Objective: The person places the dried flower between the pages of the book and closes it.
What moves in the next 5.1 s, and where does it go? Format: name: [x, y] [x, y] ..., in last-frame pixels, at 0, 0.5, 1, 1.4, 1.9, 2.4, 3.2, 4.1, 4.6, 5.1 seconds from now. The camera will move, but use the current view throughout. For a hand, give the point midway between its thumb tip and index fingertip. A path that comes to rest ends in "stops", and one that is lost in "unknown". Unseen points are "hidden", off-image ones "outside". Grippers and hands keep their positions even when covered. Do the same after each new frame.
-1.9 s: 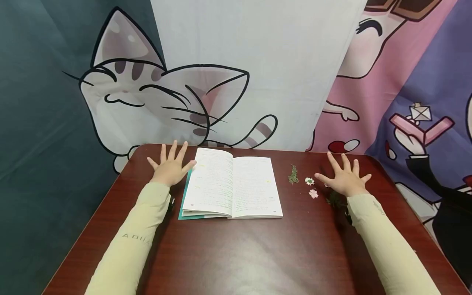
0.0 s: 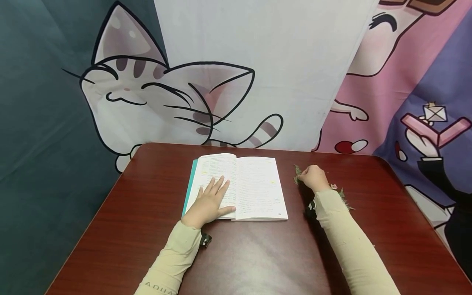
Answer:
dried green fern sprig: [297, 175] [296, 173] [291, 170] [284, 166] [257, 168] [244, 173] [241, 178] stops
right hand: [301, 180] [302, 178] [294, 171] [283, 167] [258, 169] [244, 176] [242, 179] [267, 175] [278, 183] [278, 182]

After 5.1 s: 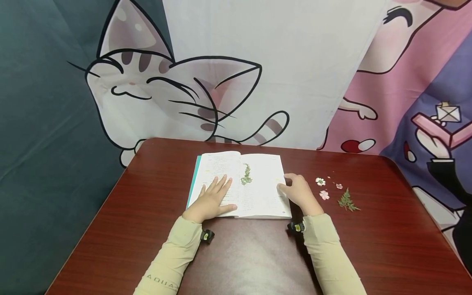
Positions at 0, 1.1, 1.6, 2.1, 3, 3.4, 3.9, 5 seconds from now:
right hand: [283, 180] [285, 176] [283, 168] [263, 167] [235, 179] [233, 179] [234, 179] [290, 170]

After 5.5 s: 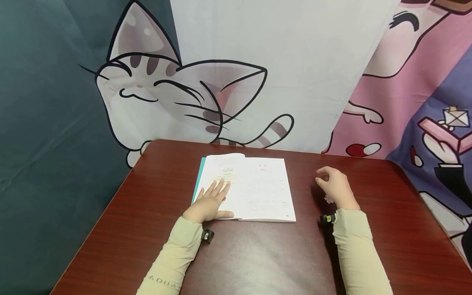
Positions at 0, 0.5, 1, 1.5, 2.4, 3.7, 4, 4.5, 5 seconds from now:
white dried flower: hidden [323, 185] [323, 185] [324, 184] [320, 183] [277, 177] [267, 175] [257, 174] [254, 175]
right hand: [318, 176] [325, 184] [326, 187] [325, 189] [322, 185] [277, 176] [268, 174] [258, 174] [255, 174]

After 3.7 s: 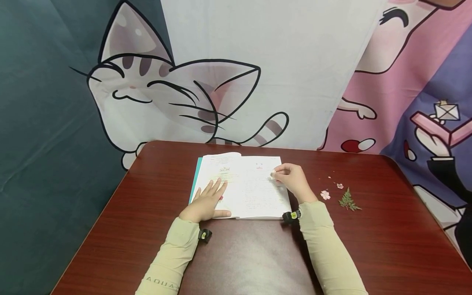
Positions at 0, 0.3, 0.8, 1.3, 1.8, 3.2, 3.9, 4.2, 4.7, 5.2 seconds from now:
white dried flower: [273, 175] [263, 173] [253, 173] [250, 173] stops
right hand: [274, 174] [264, 172] [255, 173] [251, 173] [253, 172] [282, 179] [283, 176] [285, 173] [283, 170] [270, 169]

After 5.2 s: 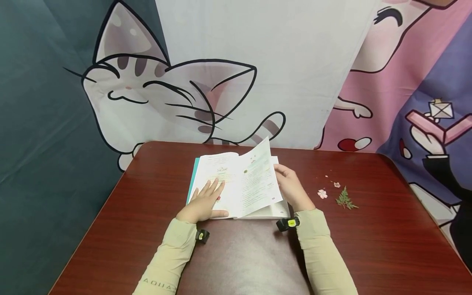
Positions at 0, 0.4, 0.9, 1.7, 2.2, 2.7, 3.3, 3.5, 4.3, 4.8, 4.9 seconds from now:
right hand: [267, 169] [247, 174] [238, 177] [234, 181] [234, 181] [235, 181] [249, 176] [258, 174] [299, 181] [321, 188] [323, 189]

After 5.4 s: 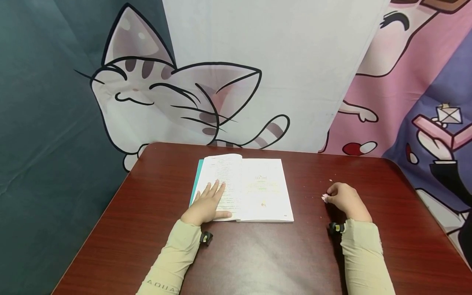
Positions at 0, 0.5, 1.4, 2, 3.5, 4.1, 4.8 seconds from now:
pink dried flower: [325, 197] [324, 198] [317, 196] [306, 189] [265, 174] [252, 175] [250, 177]
right hand: [327, 198] [327, 200] [318, 197] [307, 190] [264, 173] [252, 176] [250, 178]

